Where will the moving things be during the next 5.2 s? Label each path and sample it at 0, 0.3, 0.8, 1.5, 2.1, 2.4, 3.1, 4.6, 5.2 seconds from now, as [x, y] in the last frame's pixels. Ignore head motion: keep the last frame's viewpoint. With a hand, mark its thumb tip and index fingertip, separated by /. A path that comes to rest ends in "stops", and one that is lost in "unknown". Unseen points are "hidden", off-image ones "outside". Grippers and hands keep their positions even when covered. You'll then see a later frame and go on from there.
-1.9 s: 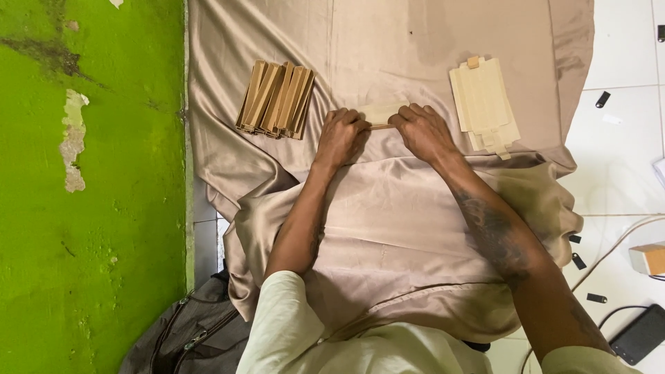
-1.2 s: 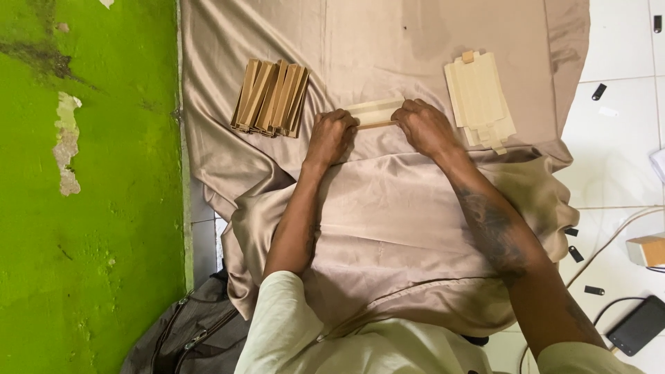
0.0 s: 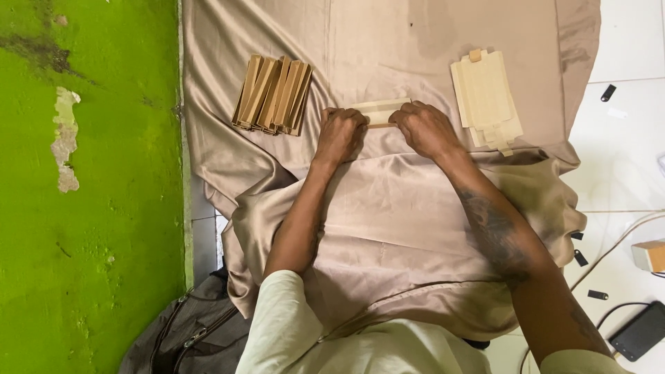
slim brown cardboard box: [378, 113] [379, 111] [377, 122] [382, 128] [364, 104] [374, 104] [378, 121] [385, 122] [388, 121]
left hand: [367, 126]/[367, 126] [365, 119]/[365, 104] [363, 123]/[364, 119] [365, 129]/[363, 124] [360, 128]/[356, 112] [369, 125]/[373, 110] [368, 126]/[366, 124] [375, 132]/[377, 119] [377, 131]/[385, 121]
right hand: [398, 124]/[402, 127] [394, 124]/[396, 121] [394, 123]/[390, 115] [397, 124]/[398, 120] [393, 121]/[393, 105] [383, 134]/[380, 120] [394, 134]/[396, 130] [413, 121]/[402, 113] [408, 116]/[409, 113]

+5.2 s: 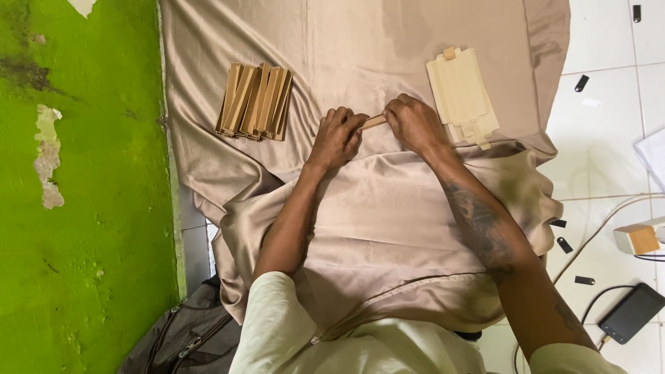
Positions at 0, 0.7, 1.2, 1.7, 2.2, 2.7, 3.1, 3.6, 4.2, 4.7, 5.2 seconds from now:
slim brown cardboard box: [370, 123] [365, 127] [366, 122] [356, 113] [361, 130] [366, 124] stops
left hand: [360, 132]/[366, 122] [352, 140]/[354, 124] [348, 137]/[349, 124] [353, 141]/[359, 113] [357, 139]/[351, 132] [361, 133]/[357, 125] [363, 131]/[356, 122] [368, 134]/[363, 121] stops
right hand: [388, 117]/[389, 114] [391, 121]/[386, 114] [384, 126]/[382, 109] [367, 146]/[362, 130] [381, 132]/[377, 135] [378, 121]/[379, 111] [385, 120]/[383, 115] [385, 117]/[387, 115] [388, 116]/[389, 116] [399, 110]/[405, 106] [381, 116]/[379, 117]

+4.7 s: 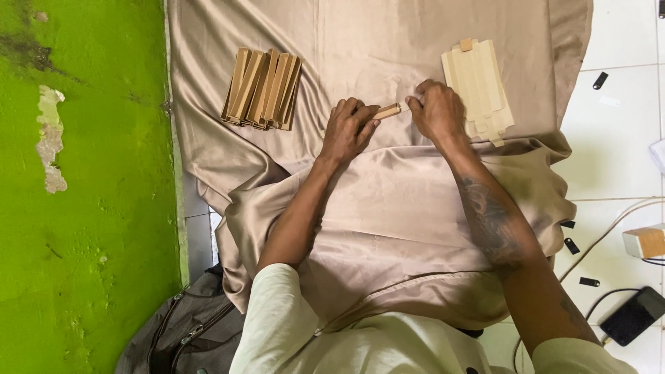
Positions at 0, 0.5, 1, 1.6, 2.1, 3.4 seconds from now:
slim brown cardboard box: [375, 115] [375, 117] [375, 117] [379, 125] [360, 102] [372, 111]
left hand: [377, 121]/[379, 110] [378, 122]/[379, 110] [380, 123]/[381, 110] [382, 132]/[384, 116] [367, 103]/[339, 81] [353, 124]/[352, 111]
right hand: [412, 101]/[417, 97] [393, 107]/[391, 107] [396, 110]/[404, 111] [399, 111]/[402, 110] [365, 138]/[373, 104] [393, 119]/[386, 106]

